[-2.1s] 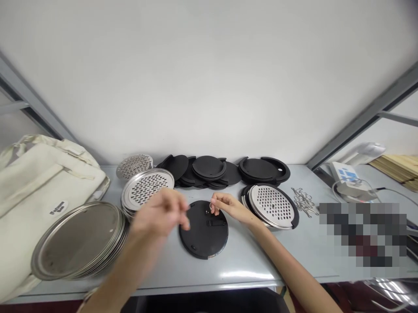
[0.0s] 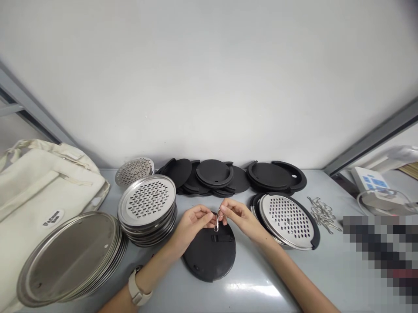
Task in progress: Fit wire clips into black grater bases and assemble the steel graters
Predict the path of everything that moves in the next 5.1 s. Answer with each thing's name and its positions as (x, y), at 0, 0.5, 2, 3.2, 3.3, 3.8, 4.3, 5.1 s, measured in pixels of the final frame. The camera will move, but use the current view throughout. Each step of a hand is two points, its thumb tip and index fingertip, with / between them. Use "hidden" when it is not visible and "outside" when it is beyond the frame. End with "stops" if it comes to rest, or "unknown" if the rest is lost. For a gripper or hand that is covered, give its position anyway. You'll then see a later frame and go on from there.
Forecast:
small metal wire clip: (217, 222) (216, 214) (211, 221) (235, 239) (240, 249) (222, 228) (224, 232) (227, 229)
round black grater base: (209, 249) (209, 249) (207, 254) (208, 253) (208, 252) (204, 257) (205, 252) (204, 253)
left hand: (214, 215)/(214, 217) (214, 218)/(212, 217) (209, 220)/(206, 216) (207, 226)/(214, 223) (205, 225)/(210, 223) (221, 249)/(213, 242) (224, 240)/(217, 234) (225, 243)/(226, 231)
right hand: (222, 208)/(222, 216) (222, 205)/(220, 206) (218, 233)/(214, 228) (235, 228)/(237, 235) (239, 234)/(242, 244) (223, 228)/(232, 237) (226, 233)/(233, 243) (228, 231)/(230, 239)

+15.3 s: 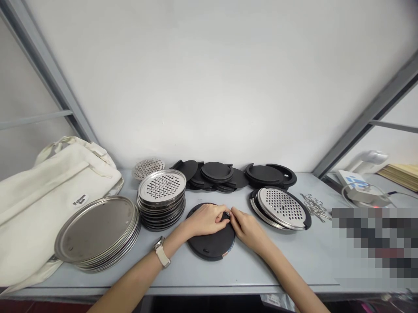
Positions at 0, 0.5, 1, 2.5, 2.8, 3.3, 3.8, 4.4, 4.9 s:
left hand: (227, 221)/(229, 216) (227, 221)/(228, 216) (227, 221)/(229, 216) (225, 215)/(223, 210) (224, 216)/(223, 213) stops

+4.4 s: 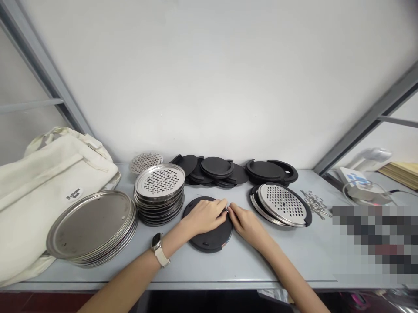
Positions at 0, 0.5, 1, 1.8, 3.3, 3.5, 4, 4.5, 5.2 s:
small metal wire clip: (227, 209) (226, 209) (226, 207) (225, 206) (222, 200) stops
left hand: (225, 212)/(222, 212) (225, 212)/(221, 211) (224, 213)/(221, 211) (226, 214)/(224, 208) (223, 207)/(219, 205) (223, 207)/(221, 201) (222, 207)/(222, 203) stops
right hand: (230, 210)/(230, 217) (229, 211)/(231, 218) (227, 207)/(229, 215) (228, 207)/(227, 213) (224, 198)/(229, 207) (225, 199)/(230, 208) stops

